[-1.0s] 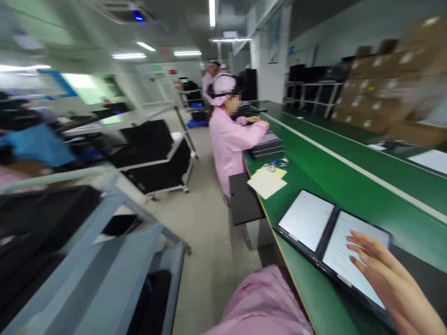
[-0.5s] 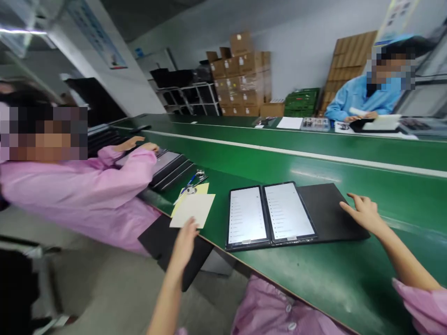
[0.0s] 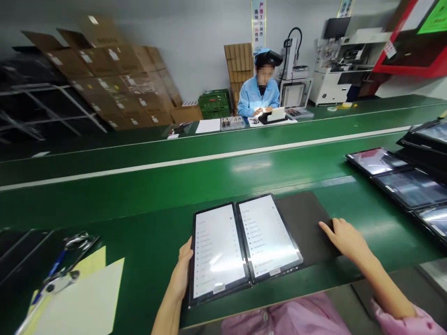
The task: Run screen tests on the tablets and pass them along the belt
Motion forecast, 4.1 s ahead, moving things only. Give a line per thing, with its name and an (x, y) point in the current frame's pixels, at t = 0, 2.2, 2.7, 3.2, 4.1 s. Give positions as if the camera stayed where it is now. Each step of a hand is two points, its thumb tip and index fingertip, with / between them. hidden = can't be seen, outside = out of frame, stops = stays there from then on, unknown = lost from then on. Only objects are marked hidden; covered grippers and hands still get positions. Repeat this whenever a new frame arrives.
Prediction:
left hand: (190, 249)/(194, 236) (199, 219)/(206, 209) (208, 244)/(201, 212) (220, 217)/(218, 206) (240, 235)/(233, 210)

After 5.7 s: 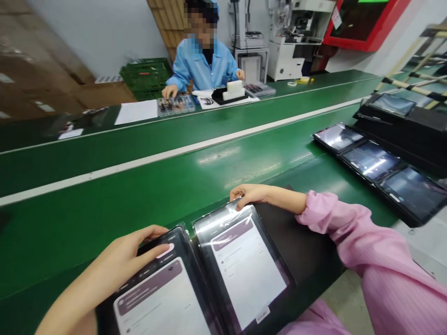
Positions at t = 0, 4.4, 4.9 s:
right hand: (236, 212)/(235, 204) outside/(444, 234) unknown

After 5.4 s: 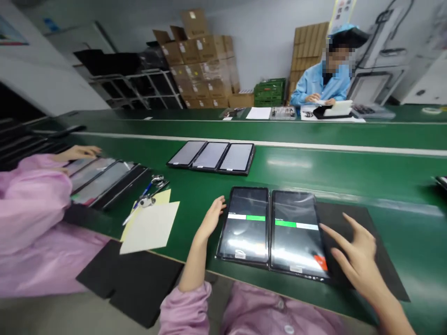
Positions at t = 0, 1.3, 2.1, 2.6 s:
left hand: (222, 201)/(226, 198) (243, 215)/(239, 185) (274, 199)/(272, 201) unknown
right hand: (323, 240)/(314, 227) (298, 246)/(292, 237) (322, 205)/(317, 203) (313, 209)/(316, 201)

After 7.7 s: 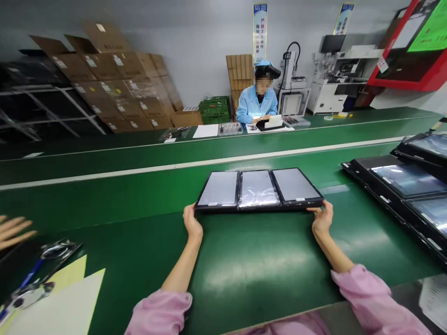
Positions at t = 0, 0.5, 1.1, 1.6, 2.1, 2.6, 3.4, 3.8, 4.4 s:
black tray with three tablets: (258, 189) (254, 247) stops
left hand: (189, 210)/(197, 206) (197, 281)/(198, 264) (219, 265)/(205, 244) (230, 276)/(225, 252) (199, 273)/(195, 274) (219, 268)/(219, 263) (205, 263)/(202, 245) (175, 263)/(180, 246) (214, 242)/(212, 233)
right hand: (327, 203)/(319, 201) (304, 267)/(295, 244) (352, 239)/(335, 226) (304, 256)/(294, 244) (311, 253)/(303, 230) (292, 251)/(289, 234) (324, 250)/(324, 223) unknown

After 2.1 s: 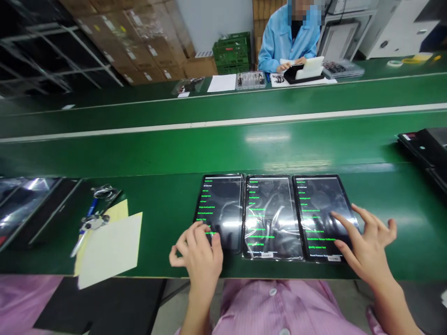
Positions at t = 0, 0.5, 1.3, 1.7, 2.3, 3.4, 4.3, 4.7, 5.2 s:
left hand: (216, 233)/(213, 231) (235, 231)/(235, 226) (222, 225)/(219, 208) (195, 220)/(199, 205) (230, 207)/(228, 198) (212, 196)/(217, 185) (228, 191)/(230, 180) (219, 185)/(216, 173) (253, 166)/(247, 173)
right hand: (336, 236)/(330, 211) (312, 228)/(309, 211) (353, 236)/(360, 208) unknown

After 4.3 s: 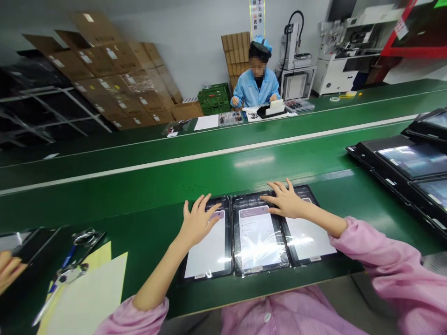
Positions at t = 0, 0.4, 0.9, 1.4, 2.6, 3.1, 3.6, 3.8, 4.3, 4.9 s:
left hand: (217, 213)/(218, 203) (208, 209)/(205, 199) (237, 188)/(233, 194) (238, 183)/(228, 197) (274, 191)/(271, 189) (261, 194)/(261, 183) unknown
right hand: (265, 208)/(260, 196) (306, 192)/(302, 186) (318, 169)/(307, 173) (322, 170)/(312, 177) (311, 171)/(303, 186) (293, 188)/(299, 187) (308, 176)/(302, 186) (303, 219)/(297, 205) (260, 216)/(260, 200) (272, 242)/(267, 221)

